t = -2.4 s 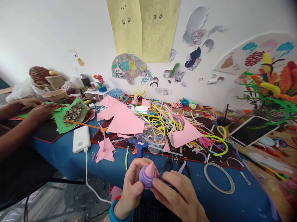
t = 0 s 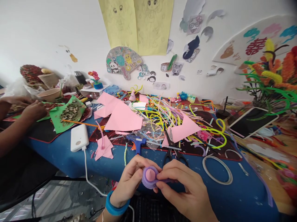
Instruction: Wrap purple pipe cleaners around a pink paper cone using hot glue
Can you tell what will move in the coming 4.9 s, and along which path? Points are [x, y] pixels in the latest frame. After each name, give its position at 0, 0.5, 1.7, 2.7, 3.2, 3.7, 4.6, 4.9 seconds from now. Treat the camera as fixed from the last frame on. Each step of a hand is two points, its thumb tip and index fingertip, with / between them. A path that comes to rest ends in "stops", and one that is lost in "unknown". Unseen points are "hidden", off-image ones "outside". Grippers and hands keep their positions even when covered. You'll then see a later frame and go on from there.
pink paper cone wrapped in purple: [150, 176] [148, 177] [149, 177] [148, 184] [146, 187] stops
purple pipe cleaner: [160, 178] [158, 179] [161, 178] [157, 184] [154, 184] [156, 184] [155, 186] [154, 185]
left hand: [142, 170]/[149, 170] [145, 184]/[150, 169] [156, 187]/[153, 171] [149, 192]/[154, 175] [147, 195]/[146, 181] [149, 193]/[148, 175] stops
right hand: [158, 179]/[157, 180] [156, 178]/[154, 182] [159, 176]/[158, 181] [158, 181]/[157, 189] [155, 185]/[153, 189] [160, 186]/[156, 188] [158, 186]/[153, 190] [157, 186]/[152, 188]

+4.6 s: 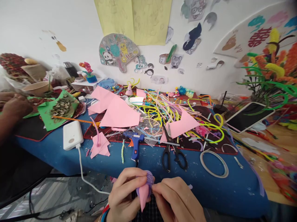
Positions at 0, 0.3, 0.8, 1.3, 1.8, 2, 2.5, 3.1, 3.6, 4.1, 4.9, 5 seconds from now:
pink paper cone wrapped in purple: [145, 188] [145, 187] [145, 183] [145, 189] [145, 198] [144, 197] [122, 151] [127, 148] [129, 146] [117, 143] [147, 155] [147, 154]
purple pipe cleaner: [154, 187] [154, 186] [155, 185] [155, 187] [185, 178] [185, 179] [156, 134] [159, 135] [161, 138] [148, 126] [162, 143] [162, 143]
black scissors: [171, 147] [171, 147] [171, 147] [171, 147] [171, 147] [171, 147] [171, 147] [188, 143] [189, 160] [156, 168] [159, 166] [159, 166]
left hand: [147, 192]/[147, 180] [147, 194]/[147, 178] [147, 201]/[145, 166] [153, 209]/[145, 172] [147, 205]/[137, 181] [150, 206]/[144, 184] [126, 152]/[122, 149] [131, 148]/[125, 146] [134, 148]/[124, 142] [126, 144]/[110, 144] [149, 157]/[146, 152] [150, 157]/[146, 152]
right hand: [158, 188]/[152, 191] [157, 187]/[151, 189] [159, 186]/[152, 186] [163, 191]/[154, 192] [167, 196]/[157, 197] [164, 195]/[155, 196] [179, 166]/[175, 164] [199, 157]/[202, 153] [182, 193]/[180, 173] [150, 192]/[154, 185] [151, 194]/[155, 186] [151, 190]/[155, 187]

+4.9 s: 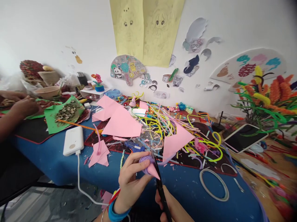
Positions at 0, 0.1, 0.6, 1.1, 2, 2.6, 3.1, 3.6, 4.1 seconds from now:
pink paper cone wrapped in purple: [149, 167] [150, 167] [149, 169] [147, 164] [153, 179] [159, 175] [158, 177] [156, 178] [156, 178]
purple pipe cleaner: [163, 156] [164, 156] [167, 153] [164, 152] [159, 151] stops
black scissors: [159, 181] [160, 181] [160, 181] [166, 172] [177, 152] stops
left hand: [151, 170]/[149, 164] [151, 169]/[150, 164] [154, 173]/[149, 165] [154, 173]/[148, 158] [149, 187]/[154, 173] [160, 178]/[158, 172] [159, 181]/[157, 178] [159, 180]/[157, 176] [157, 180]/[156, 175]
right hand: [151, 211]/[154, 203] [150, 207]/[154, 204] [153, 204]/[156, 207] [163, 186]/[162, 187] [157, 186]/[164, 170] [161, 182]/[163, 178] [158, 186]/[158, 184] [160, 192]/[154, 193] [158, 187]/[157, 188]

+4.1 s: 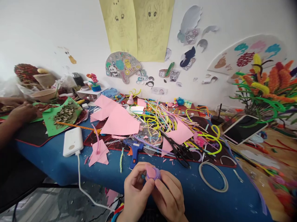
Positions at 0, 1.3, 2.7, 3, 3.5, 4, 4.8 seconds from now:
pink paper cone wrapped in purple: [153, 174] [111, 157] [146, 175] [133, 169] [126, 170] [125, 174] [124, 174]
blue hot glue gun: [135, 147] [141, 143] [175, 166] [169, 165] [164, 176] [160, 185] [159, 185]
left hand: [154, 176]/[153, 170] [118, 156]/[118, 148] [146, 183]/[144, 161] [133, 174]/[128, 168] [126, 172]/[118, 171] [124, 174]/[116, 179] [125, 173]/[115, 179]
right hand: [155, 182]/[154, 183] [135, 153]/[135, 150] [152, 171]/[155, 167] [168, 171]/[155, 169] [154, 184]/[149, 181] [148, 180]/[149, 188] [149, 178]/[153, 191]

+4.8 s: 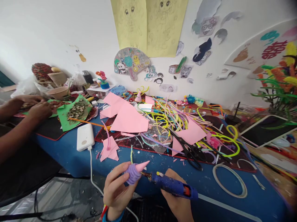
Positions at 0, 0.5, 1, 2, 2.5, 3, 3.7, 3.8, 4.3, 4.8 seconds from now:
pink paper cone wrapped in purple: [136, 171] [135, 172] [134, 172] [135, 173] [135, 173] [133, 176] [132, 179] [133, 177] [133, 173] [132, 166]
blue hot glue gun: [173, 186] [173, 185] [173, 185] [174, 185] [174, 185] [172, 186] [171, 186] [171, 186] [171, 186] [174, 174]
left hand: [137, 170]/[128, 176] [137, 173]/[127, 172] [139, 178]/[128, 168] [130, 179]/[135, 162] [126, 178]/[140, 163] [127, 167]/[141, 167] [126, 168]/[140, 172] [126, 168]/[139, 172] [123, 172]/[138, 168] [130, 175]/[130, 159]
right hand: [162, 178]/[166, 191] [161, 179]/[167, 191] [162, 178]/[167, 190] [163, 178]/[167, 190] [163, 178]/[167, 189] [162, 179]/[166, 190] [161, 181]/[165, 192] [161, 181]/[165, 192] [160, 181]/[164, 192] [162, 175]/[162, 178]

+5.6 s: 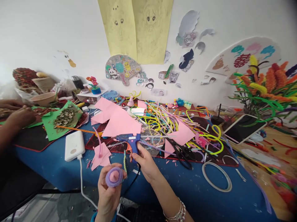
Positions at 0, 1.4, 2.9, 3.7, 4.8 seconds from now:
pink paper cone wrapped in purple: [114, 177] [147, 171] [148, 176] [145, 181] [147, 197]
purple pipe cleaner: [155, 148] [162, 177] [157, 183] [154, 187] [160, 198]
left hand: [114, 186]/[113, 169] [148, 176]/[142, 169] [150, 180]/[145, 174] [150, 180]/[144, 175] outside/[145, 189]
right hand: [130, 152]/[129, 142] [168, 179]/[162, 179] [161, 187]/[156, 187] [160, 189]/[155, 191] [162, 194]/[161, 199]

